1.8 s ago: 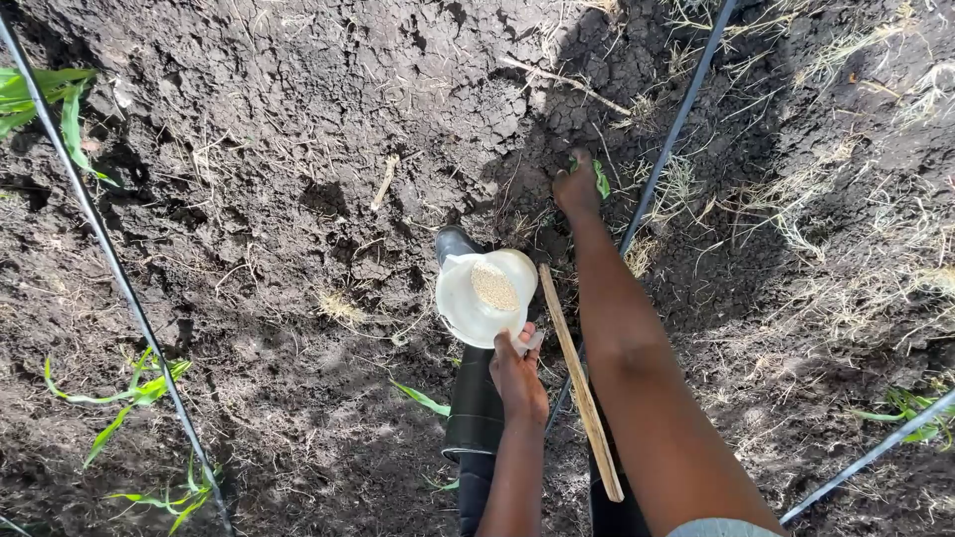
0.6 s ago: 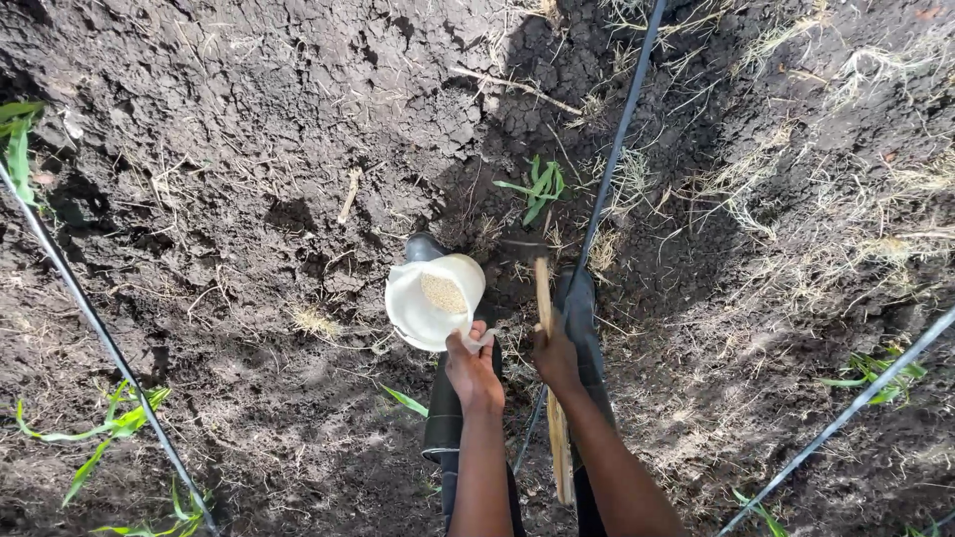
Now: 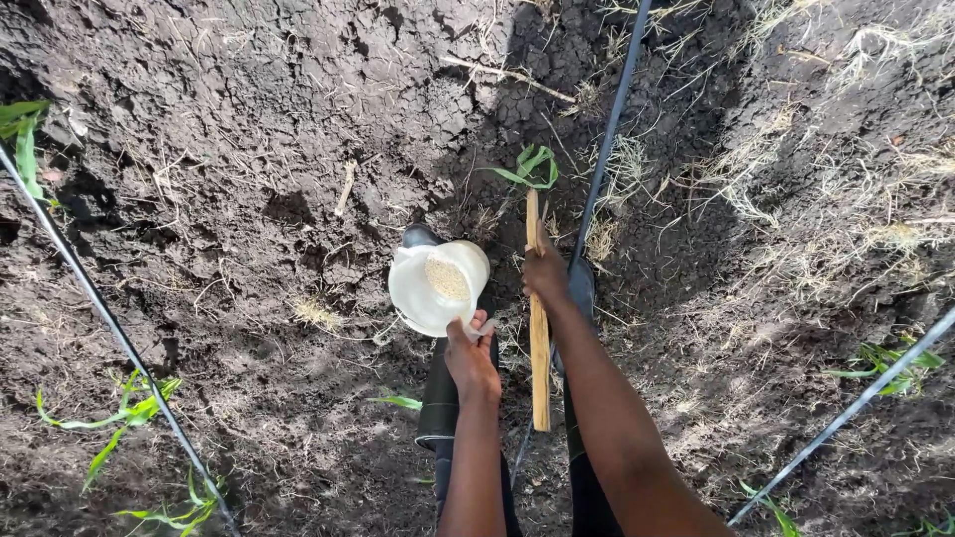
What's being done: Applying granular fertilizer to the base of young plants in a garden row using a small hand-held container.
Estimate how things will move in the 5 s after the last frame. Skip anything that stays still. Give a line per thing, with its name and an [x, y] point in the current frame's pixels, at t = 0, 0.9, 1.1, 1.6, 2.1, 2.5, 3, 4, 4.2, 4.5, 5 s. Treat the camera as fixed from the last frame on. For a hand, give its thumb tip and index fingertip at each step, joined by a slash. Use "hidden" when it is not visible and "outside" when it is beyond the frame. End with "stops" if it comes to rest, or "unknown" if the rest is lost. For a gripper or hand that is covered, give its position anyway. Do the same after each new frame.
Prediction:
white plastic jug of fertilizer: [437, 288] [451, 285] [455, 279] [463, 286] [459, 285] [449, 285] [451, 281] [469, 284] [467, 278] [472, 268] [483, 261]
wooden digging stick: [537, 309] [540, 289] [541, 283] [561, 249] [557, 260] [589, 391] [572, 361] [537, 302] stops
left hand: [456, 317]/[474, 316] [469, 312]/[488, 315] [480, 313]/[494, 310] [486, 321]/[500, 321] [481, 319]/[494, 315] [473, 318]/[489, 314] [472, 316]/[487, 312] [486, 307]/[493, 308] [483, 310]/[491, 308] [465, 308]/[470, 315] [475, 299]/[473, 310]
right hand: [532, 248]/[542, 222] [539, 212]/[545, 214] [528, 214]/[539, 201] [541, 215]/[545, 226] [540, 242]/[543, 257] [554, 306]/[564, 315] [559, 297]/[556, 287] [536, 197]/[540, 195] [529, 204]/[530, 213] [553, 283]/[564, 284] [488, 264]/[490, 257]

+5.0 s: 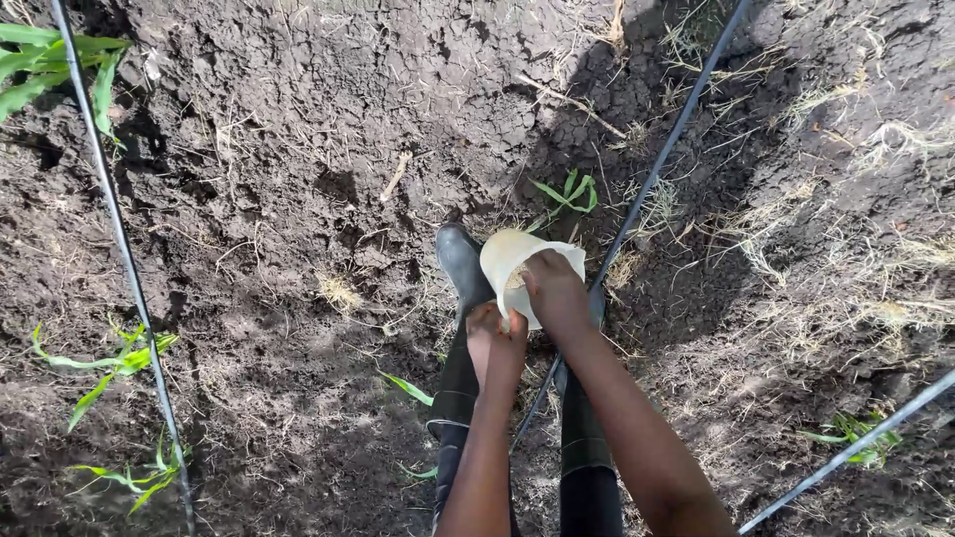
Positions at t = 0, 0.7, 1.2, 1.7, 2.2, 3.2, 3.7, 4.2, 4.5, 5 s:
white plastic jug of fertilizer: [522, 268] [516, 274] [505, 271] [517, 275] [516, 275] [487, 265] [484, 267] [485, 266] [492, 266] [492, 269]
wooden digging stick: [582, 310] [582, 310] hidden hidden hidden [581, 331] [585, 288] [569, 288] [568, 293] [571, 299]
left hand: [511, 302]/[504, 312] [509, 312]/[504, 313] [492, 307]/[493, 310] [504, 310]/[500, 309] [502, 310]/[501, 314] [485, 304]/[496, 324] [479, 306]/[493, 327] [484, 308]/[496, 324] stops
right hand: [524, 273]/[527, 266] [558, 290]/[556, 281] [558, 216]/[564, 211] [575, 214]/[579, 197] [582, 198]/[578, 191] [561, 322]/[566, 294] [565, 282]/[580, 273] [556, 274]/[568, 270] [546, 280]/[553, 277] [540, 208]/[542, 222]

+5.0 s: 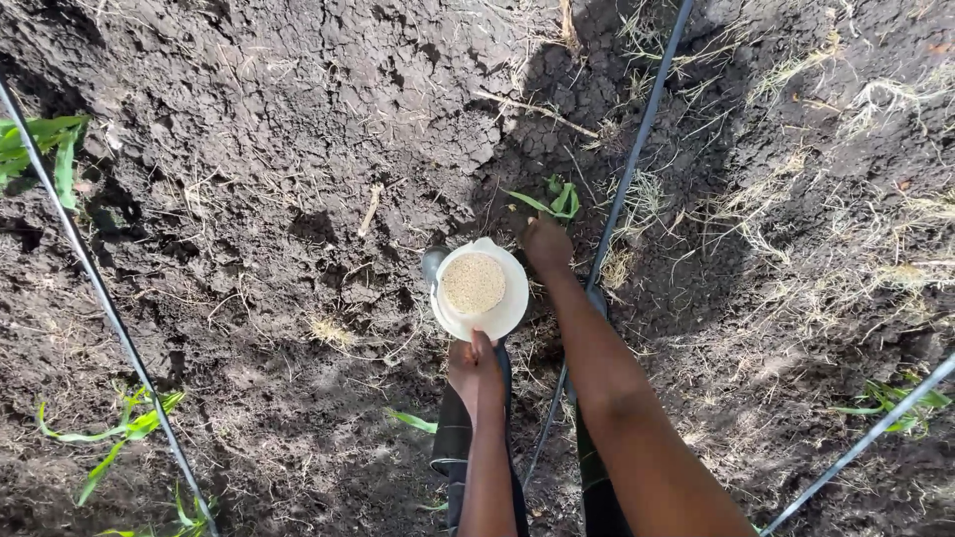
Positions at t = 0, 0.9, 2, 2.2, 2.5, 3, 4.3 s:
white plastic jug of fertilizer: [479, 291] [479, 289] [485, 280] [499, 284] [517, 289] [509, 312] outside
wooden digging stick: [564, 310] [573, 316] [621, 345] [701, 340] [712, 328] [681, 237] hidden
left hand: [482, 332]/[492, 349] [487, 333]/[497, 346] [488, 325]/[502, 339] [494, 329]/[508, 347] [514, 336]/[525, 349] [508, 342]/[519, 357] outside
right hand: [524, 216]/[529, 230] [557, 302]/[566, 280] [612, 348]/[623, 334] [689, 322]/[703, 312] [694, 287]/[699, 278] [687, 179]/[672, 198] unknown

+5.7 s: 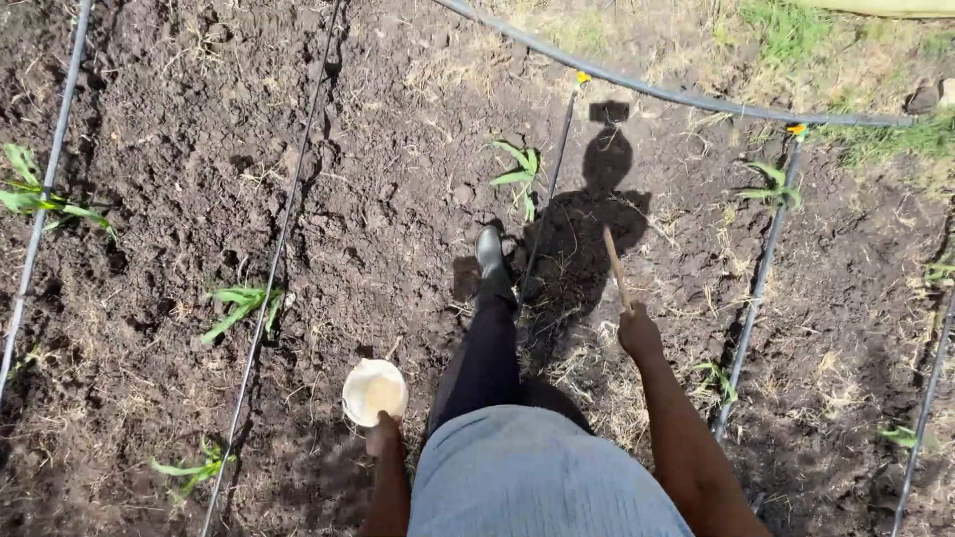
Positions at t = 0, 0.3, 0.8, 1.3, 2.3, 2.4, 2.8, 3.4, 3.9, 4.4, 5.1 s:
white plastic jug of fertilizer: [375, 392] [431, 212] [504, 277] [517, 239] [522, 243] [523, 243] [521, 241] [519, 236] [522, 226] [517, 229] [513, 234]
wooden digging stick: [625, 301] [616, 269] [570, 251] [548, 237] [545, 222] [545, 222] [550, 224] [553, 228] [549, 220] [572, 254] [597, 219]
left hand: [386, 407]/[385, 429] [427, 238]/[432, 260] [512, 290]/[525, 301] [524, 248]/[532, 258] [528, 254]/[536, 258] [529, 253]/[537, 258] [526, 251]/[535, 258] [525, 246]/[536, 250] [526, 234]/[534, 238] [524, 240]/[535, 246] [520, 244]/[529, 252]
right hand: [626, 307]/[629, 304] [610, 248]/[616, 248] [566, 237]/[567, 222] [549, 218]/[551, 202] [543, 202]/[544, 193] [542, 204]/[543, 194] [545, 203]/[547, 198] [543, 196]/[547, 193] [543, 196]/[545, 193] [561, 213]/[561, 208] [533, 193]/[533, 185]

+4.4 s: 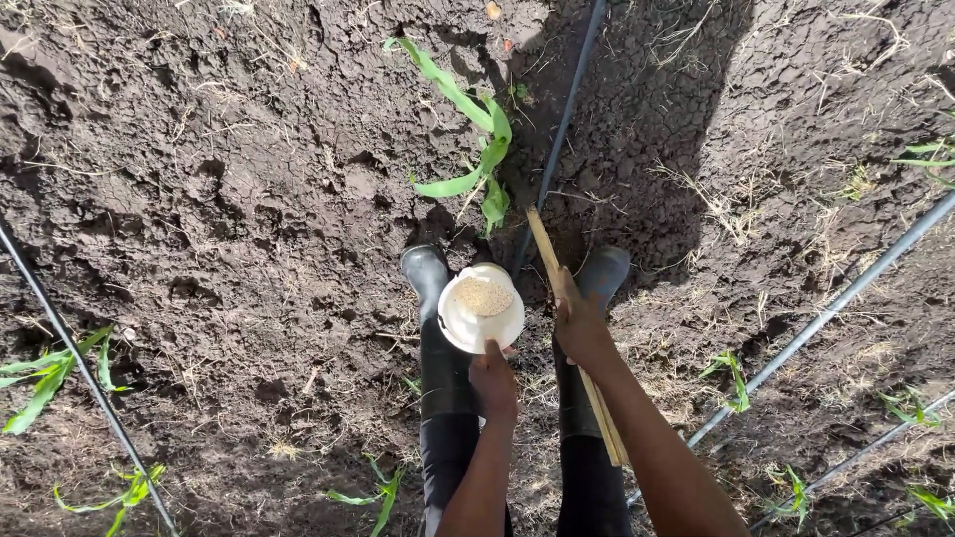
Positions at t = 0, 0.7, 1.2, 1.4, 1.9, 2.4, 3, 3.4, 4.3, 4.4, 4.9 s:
white plastic jug of fertilizer: [480, 309] [475, 296] [469, 298] [477, 298] [475, 295] [475, 294] [468, 279] [487, 272] [447, 280] [444, 283] [457, 284]
wooden digging stick: [576, 336] [628, 229] stops
left hand: [491, 341]/[512, 351] [486, 328]/[502, 337] [481, 325]/[492, 333] [487, 323]/[498, 330] [485, 322]/[500, 333] [486, 320]/[500, 332] [470, 310]/[479, 319] [482, 305]/[479, 312] [457, 306]/[462, 314] [452, 306]/[464, 318] [464, 311]/[475, 321]
right hand: [565, 302]/[565, 273] [514, 198]/[514, 178] [491, 188]/[506, 161] [497, 183]/[510, 157] [504, 193]/[513, 167] [503, 203]/[515, 181] [546, 261]/[558, 263] [496, 269]/[491, 259] [529, 221]/[527, 214] [521, 202]/[517, 187] [480, 178]/[488, 164]

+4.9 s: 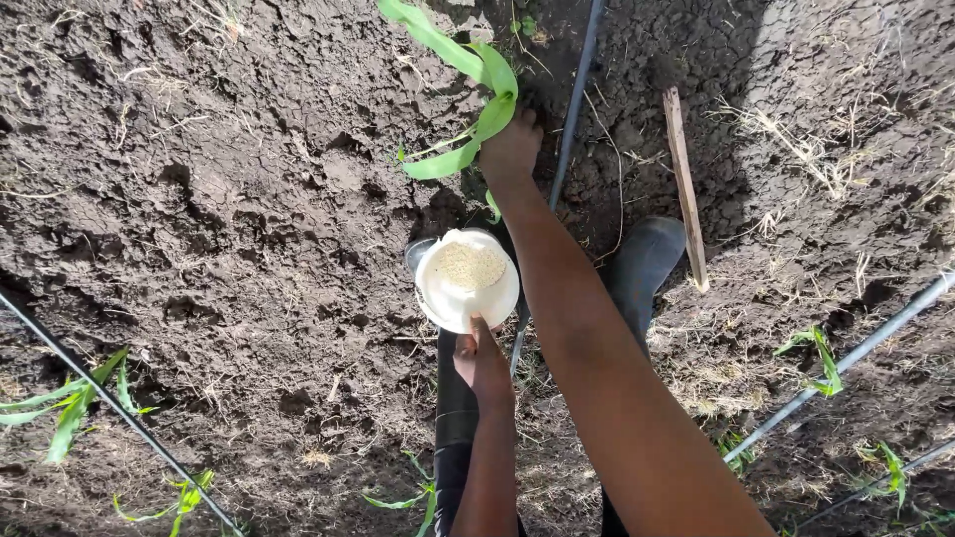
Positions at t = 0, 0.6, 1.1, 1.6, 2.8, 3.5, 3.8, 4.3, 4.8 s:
white plastic jug of fertilizer: [467, 280] [451, 274] [463, 275] [462, 267] [461, 262] [504, 255] [523, 248] [495, 257] [482, 261]
left hand: [478, 316]/[494, 326] [466, 309]/[489, 318] [475, 307]/[488, 309] [473, 300]/[488, 306] [475, 299]/[499, 312] [497, 298]/[504, 301] [510, 304]/[515, 306] [495, 299]/[494, 299] [486, 300]/[495, 304]
right hand: [490, 140]/[499, 120] [521, 173]/[523, 140] [525, 167]/[519, 139] [541, 158]/[524, 119] [549, 167]/[545, 141] [546, 250]/[546, 236] [522, 256]/[528, 265] [554, 231]/[544, 220] [520, 126]/[520, 112]

